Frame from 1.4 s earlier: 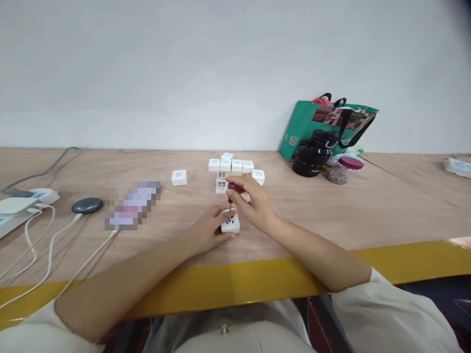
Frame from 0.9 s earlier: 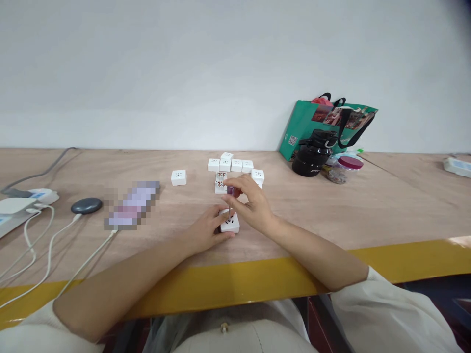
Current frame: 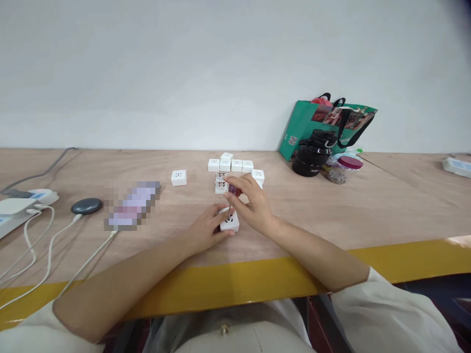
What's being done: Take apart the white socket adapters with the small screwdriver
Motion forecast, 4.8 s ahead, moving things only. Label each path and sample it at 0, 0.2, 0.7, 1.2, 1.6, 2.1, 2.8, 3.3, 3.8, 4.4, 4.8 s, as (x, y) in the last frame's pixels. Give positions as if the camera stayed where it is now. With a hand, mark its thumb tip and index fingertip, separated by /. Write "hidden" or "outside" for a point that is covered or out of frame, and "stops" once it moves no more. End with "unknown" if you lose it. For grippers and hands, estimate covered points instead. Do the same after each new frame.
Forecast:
small screwdriver with red-purple handle: (232, 195) (232, 196) hidden hidden hidden hidden hidden hidden hidden (246, 201) (240, 212)
white socket adapter cover: (230, 222) (230, 221) (223, 212) (231, 204) (271, 187) (274, 182) (282, 176) (271, 185) stops
white socket adapter base with metal contacts: hidden hidden (226, 229) (229, 227) (229, 221) (225, 211) (223, 196) stops
white socket adapter cover: (179, 177) (179, 177) (179, 177) (179, 177) (179, 177) (179, 177) (179, 177) (179, 177) (185, 196) (231, 228) (230, 229)
left hand: (233, 232)/(238, 213) (233, 232)/(237, 212) (228, 217)/(225, 197) (230, 217)/(223, 191) (231, 230)/(233, 212) (225, 217)/(227, 204) (223, 202)/(226, 191) (207, 187)/(203, 174) (187, 202)/(186, 194) (232, 242)/(232, 216) (235, 242)/(236, 216)
right hand: (230, 195)/(224, 183) (232, 194)/(226, 181) (232, 221)/(221, 202) (238, 204)/(231, 200) (269, 187)/(271, 187) (274, 184)/(275, 189) (279, 174)/(283, 174) (271, 192)/(270, 184) (275, 170)/(273, 176) (253, 182)/(245, 195) (242, 203)/(234, 202)

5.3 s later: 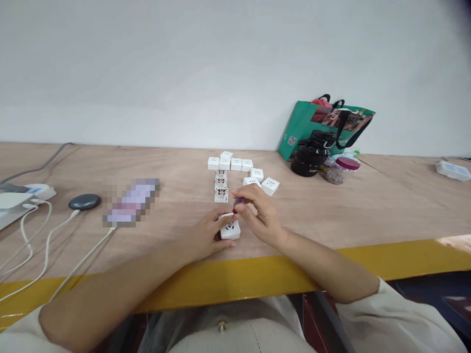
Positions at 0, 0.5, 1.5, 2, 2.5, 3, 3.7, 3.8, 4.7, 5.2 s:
small screwdriver with red-purple handle: (236, 208) (237, 208) (237, 206) (246, 200) hidden hidden (269, 183) (265, 184) (248, 201) (237, 211)
white socket adapter cover: (230, 227) (230, 226) (229, 225) (227, 221) (222, 216) (256, 198) (259, 187) (257, 188) (251, 191) (250, 191)
white socket adapter base with metal contacts: hidden hidden hidden hidden (228, 232) (228, 228) (222, 214) (222, 214) (221, 207) (222, 208)
left hand: (235, 242)/(239, 218) (234, 239)/(240, 217) (234, 239)/(238, 216) (232, 232)/(236, 212) (228, 219)/(222, 196) (230, 237)/(234, 217) (223, 220)/(228, 204) (223, 220)/(227, 205) (220, 214)/(226, 201) (223, 216)/(226, 200)
right hand: (239, 206)/(231, 196) (240, 208)/(233, 195) (239, 208)/(236, 193) (249, 202)/(247, 185) (229, 219)/(220, 206) (256, 195)/(257, 198) (264, 190)/(263, 184) (263, 189)/(261, 183) (259, 201)/(256, 189) (233, 215)/(232, 213)

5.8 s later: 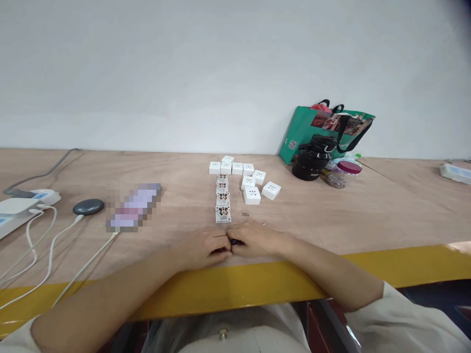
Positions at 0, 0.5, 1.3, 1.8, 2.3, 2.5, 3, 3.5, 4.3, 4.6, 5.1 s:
small screwdriver with red-purple handle: (236, 242) (245, 222) (264, 197) (270, 188) (244, 222) (244, 222) hidden hidden (243, 214) (241, 217) (250, 204)
white socket adapter cover: (252, 195) (252, 195) (252, 197) (255, 189) (228, 221) (228, 221) (229, 222) (229, 223) (230, 227) stops
left hand: (230, 252)/(226, 256) (221, 227)/(219, 224) (219, 225)/(221, 209) (220, 229)/(225, 213) (223, 237)/(224, 205) (224, 235)/(225, 206) (224, 233)/(229, 211) (224, 235)/(230, 213) (225, 237)/(232, 214) unknown
right hand: (232, 247)/(234, 249) (238, 225)/(240, 228) (257, 203)/(253, 192) (259, 193)/(261, 190) (235, 231)/(228, 215) (235, 235)/(227, 215) (240, 189)/(235, 188) (243, 193)/(239, 194) (231, 218)/(230, 221) (231, 222)/(230, 226) (256, 182)/(253, 196)

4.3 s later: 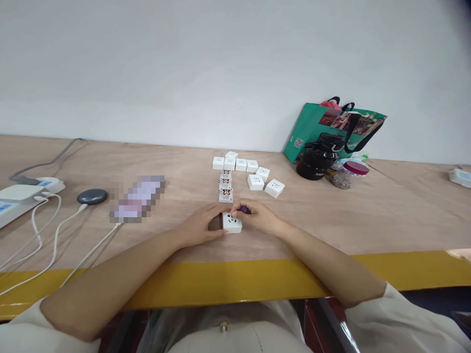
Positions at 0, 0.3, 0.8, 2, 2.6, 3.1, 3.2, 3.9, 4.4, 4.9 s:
small screwdriver with red-purple handle: (246, 210) (244, 213) (254, 201) (253, 200) (247, 202) (238, 205) (237, 206) (238, 202) stops
right hand: (233, 214)/(233, 217) (233, 217)/(232, 222) (261, 178)/(257, 192) (261, 179)/(258, 192) (245, 190)/(241, 196) (238, 199)/(222, 185) (235, 201)/(220, 188) (237, 201)/(224, 188) (239, 201)/(225, 188) (241, 198)/(226, 184)

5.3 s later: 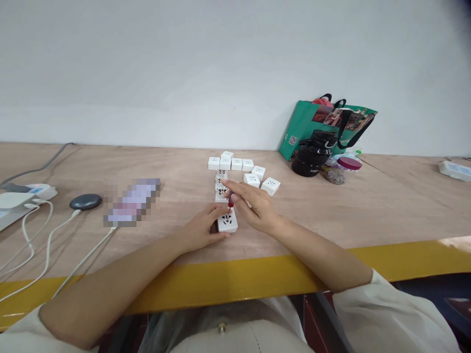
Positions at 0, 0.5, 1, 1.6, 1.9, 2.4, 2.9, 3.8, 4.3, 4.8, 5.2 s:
small screwdriver with red-purple handle: (231, 203) (233, 200) (235, 197) (239, 195) (233, 198) (246, 190) (249, 199) (237, 222) (261, 186) (259, 194) (251, 194)
white socket adapter base with metal contacts: (222, 194) (222, 194) (222, 194) (222, 194) (221, 197) (222, 206) (225, 219) hidden hidden hidden hidden
white socket adapter cover: (227, 222) (227, 222) (227, 222) (206, 207) (183, 188) (182, 183) stops
white socket adapter cover: (252, 179) (252, 179) (252, 179) (252, 179) (252, 179) (249, 177) (242, 195) (222, 219) stops
left hand: (228, 234)/(233, 212) (228, 234)/(233, 211) (228, 235)/(232, 213) (206, 217)/(212, 200) (185, 194)/(188, 182) (202, 199)/(200, 179) (222, 227)/(228, 212) (225, 237)/(225, 200) (223, 232)/(228, 207) stops
right hand: (236, 198)/(220, 185) (233, 200)/(220, 184) (231, 196)/(225, 178) (232, 193)/(229, 186) (227, 200)/(223, 191) (241, 193)/(238, 183) (244, 202)/(241, 194) (226, 231)/(219, 215) (252, 192)/(252, 191) (258, 200)/(259, 201) (245, 201)/(245, 203)

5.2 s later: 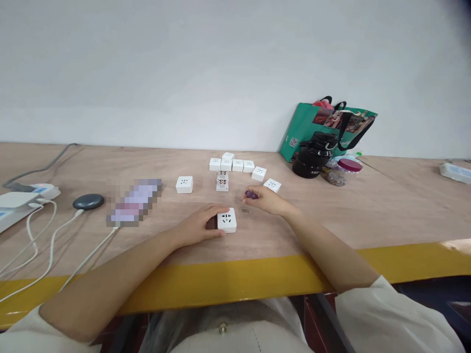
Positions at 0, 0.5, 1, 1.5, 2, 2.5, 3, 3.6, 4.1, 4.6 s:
small screwdriver with red-purple handle: (252, 195) (235, 215) (233, 216) (235, 216) (242, 188) (238, 193) (230, 200) (232, 205) stops
left hand: (224, 233)/(230, 210) (227, 233)/(229, 213) (228, 233)/(230, 214) (227, 234)/(231, 214) (233, 234)/(234, 208) (232, 233)/(234, 208) (233, 233)/(238, 211) (233, 233)/(239, 216) stops
right hand: (245, 201)/(245, 204) (230, 217)/(225, 220) (229, 218)/(224, 219) (227, 222)/(226, 224) (242, 171)/(239, 178) (235, 181)/(234, 183) (231, 201)/(215, 188) (232, 197)/(215, 188) (231, 197)/(215, 186) (230, 197)/(216, 183)

